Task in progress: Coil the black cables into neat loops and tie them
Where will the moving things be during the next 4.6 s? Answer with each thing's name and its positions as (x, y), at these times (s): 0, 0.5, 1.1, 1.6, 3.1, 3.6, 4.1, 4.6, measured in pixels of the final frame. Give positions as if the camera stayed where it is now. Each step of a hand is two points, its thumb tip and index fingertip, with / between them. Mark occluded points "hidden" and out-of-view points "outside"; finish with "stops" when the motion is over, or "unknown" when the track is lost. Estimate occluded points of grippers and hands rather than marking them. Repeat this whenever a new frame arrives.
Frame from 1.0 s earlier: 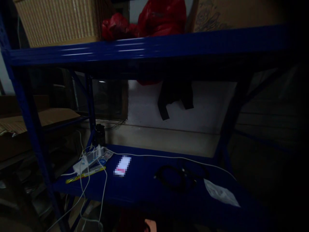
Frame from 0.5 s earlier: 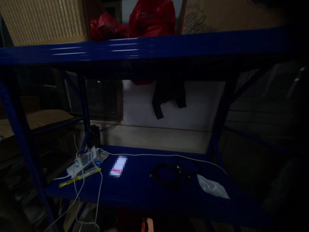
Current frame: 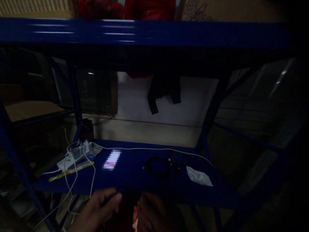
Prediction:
coiled black cable: (123, 200) (128, 198) (131, 175) (126, 179) (135, 172) stops
coiled black cable bundle: (159, 168) (159, 168) (161, 168) (161, 164) (164, 160) stops
left hand: (124, 196)/(119, 210) (127, 185)/(129, 203) (138, 184)/(136, 189) (135, 192)/(133, 194) (140, 188)/(143, 182) stops

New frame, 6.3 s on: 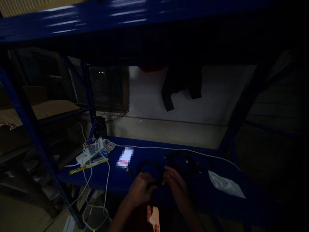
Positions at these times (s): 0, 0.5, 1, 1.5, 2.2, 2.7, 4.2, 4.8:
left hand: (156, 186)/(158, 184) (155, 183)/(157, 180) (154, 180)/(155, 173) (153, 177)/(154, 176) (153, 178)/(153, 173) (155, 181)/(155, 173) (156, 182)/(153, 180) (154, 181)/(155, 180)
right hand: (168, 173)/(166, 168) (166, 173)/(163, 173) (154, 178)/(153, 181) (153, 181)/(152, 183) (153, 179)/(152, 176) (153, 179)/(155, 181) (154, 179)/(151, 179) (154, 180)/(153, 179)

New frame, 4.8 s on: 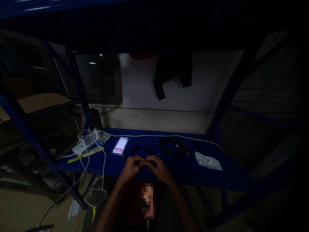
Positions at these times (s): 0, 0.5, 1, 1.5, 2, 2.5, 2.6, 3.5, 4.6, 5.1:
left hand: (147, 162)/(147, 162) (146, 162)/(146, 161) (145, 162)/(145, 161) (146, 160)/(146, 162) (149, 168)/(145, 163) (146, 165)/(147, 163) (146, 165)/(147, 163) (144, 163)/(146, 162) (145, 161)/(145, 163) (145, 160)/(144, 161)

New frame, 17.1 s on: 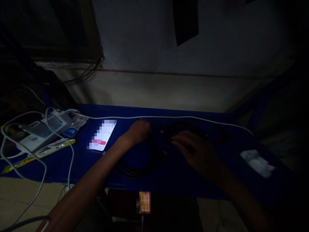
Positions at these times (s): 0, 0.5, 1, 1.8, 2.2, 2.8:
left hand: (147, 131)/(149, 132) (144, 128)/(148, 129) (140, 128)/(142, 128) (138, 125)/(141, 126) (129, 109)/(130, 107) (136, 118)/(139, 117)
right hand: (175, 141)/(172, 140) (151, 126)/(146, 126) (146, 131)/(143, 131) (143, 131)/(141, 130) (141, 132)/(137, 132) (140, 128)/(140, 128)

